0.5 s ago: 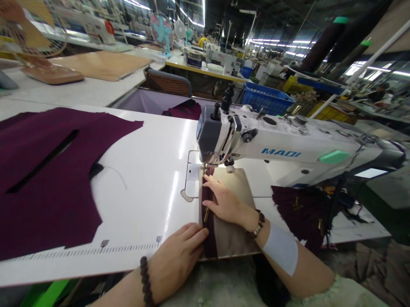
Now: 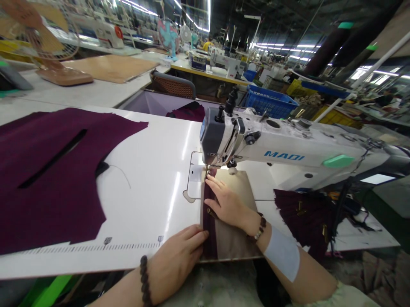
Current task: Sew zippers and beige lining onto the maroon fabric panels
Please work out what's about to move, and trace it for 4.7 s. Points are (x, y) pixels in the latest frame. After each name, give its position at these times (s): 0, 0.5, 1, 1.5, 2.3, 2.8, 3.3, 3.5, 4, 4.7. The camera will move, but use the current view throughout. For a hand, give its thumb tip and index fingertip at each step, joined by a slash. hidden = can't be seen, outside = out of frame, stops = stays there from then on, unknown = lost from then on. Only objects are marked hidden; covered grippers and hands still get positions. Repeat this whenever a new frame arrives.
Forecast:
maroon zipper with gold pull: (209, 214) (209, 228) (210, 227) (209, 219) (212, 216) (212, 216) (211, 217) (212, 217) (211, 215) (209, 213)
beige lining piece: (231, 220) (234, 230) (234, 229) (234, 223) (234, 223) (234, 222) (233, 223) (234, 224) (238, 208) (237, 201)
maroon fabric panel with slit: (56, 173) (56, 173) (56, 173) (56, 173) (56, 173) (56, 173) (56, 173) (56, 173) (8, 175) outside
left hand: (204, 244)/(209, 254) (209, 265)/(208, 275) (203, 198)/(208, 191) (206, 196)/(209, 187) (215, 261)/(219, 262) (212, 268)/(218, 264) (209, 266)/(217, 265) (213, 266)/(219, 265) (89, 183)/(80, 177) (4, 127)/(39, 125)
right hand: (208, 201)/(205, 181) (214, 206)/(207, 190) (214, 205)/(206, 189) (214, 199)/(207, 184) (214, 197)/(208, 183) (214, 197)/(207, 183) stops

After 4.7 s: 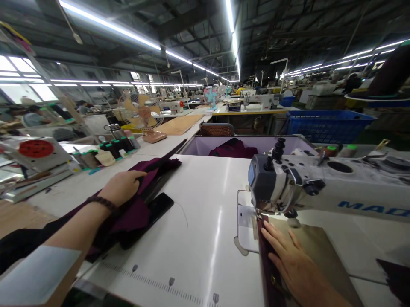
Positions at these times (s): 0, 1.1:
beige lining piece: (311, 266) (316, 292)
maroon fabric panel with slit: (131, 200) (194, 237)
left hand: (138, 178)/(149, 174) outside/(242, 280)

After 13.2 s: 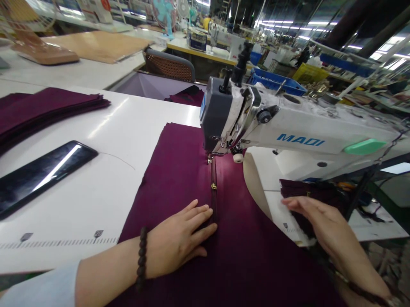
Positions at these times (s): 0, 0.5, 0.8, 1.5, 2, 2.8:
maroon zipper with gold pull: (214, 192) (213, 190) (215, 189) (215, 186) (214, 175) (213, 169)
beige lining piece: (255, 186) (255, 186) (255, 186) (255, 180) (253, 173) (251, 169)
maroon fabric panel with slit: (215, 217) (210, 213) (212, 211) (211, 206) (208, 193) (203, 183)
left hand: (208, 250)/(217, 227) (210, 253)/(217, 229) (215, 256)/(221, 228) (214, 248)/(220, 224) (211, 219)/(216, 204) (205, 196)/(212, 183)
right hand: (296, 197)/(286, 199) (221, 206)/(214, 188) (224, 206)/(215, 188) (223, 200)/(214, 184) (220, 184)/(213, 170) (218, 167)/(212, 164)

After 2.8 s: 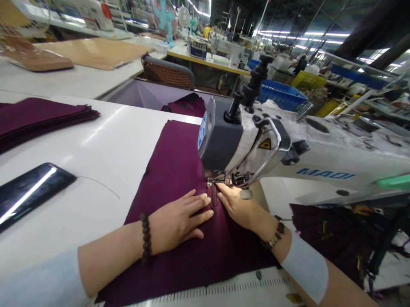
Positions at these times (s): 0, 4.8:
beige lining piece: (259, 196) (261, 265)
maroon fabric panel with slit: (202, 213) (247, 198)
left hand: (205, 233)/(213, 214) (191, 203)/(206, 198)
right hand: (220, 193)/(213, 187) (285, 278)/(264, 259)

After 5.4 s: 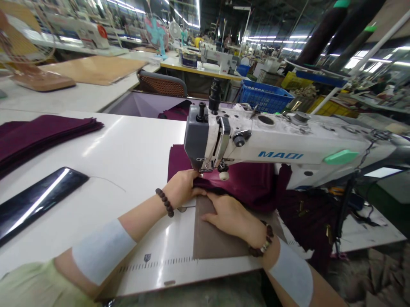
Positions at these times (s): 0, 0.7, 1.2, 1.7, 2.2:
maroon fabric panel with slit: (234, 183) (238, 174) (240, 181) (241, 188) (231, 195)
left hand: (199, 187)/(203, 180) (201, 177)/(202, 182) (199, 180)/(204, 187) (203, 181)/(200, 186) (203, 199)/(199, 188)

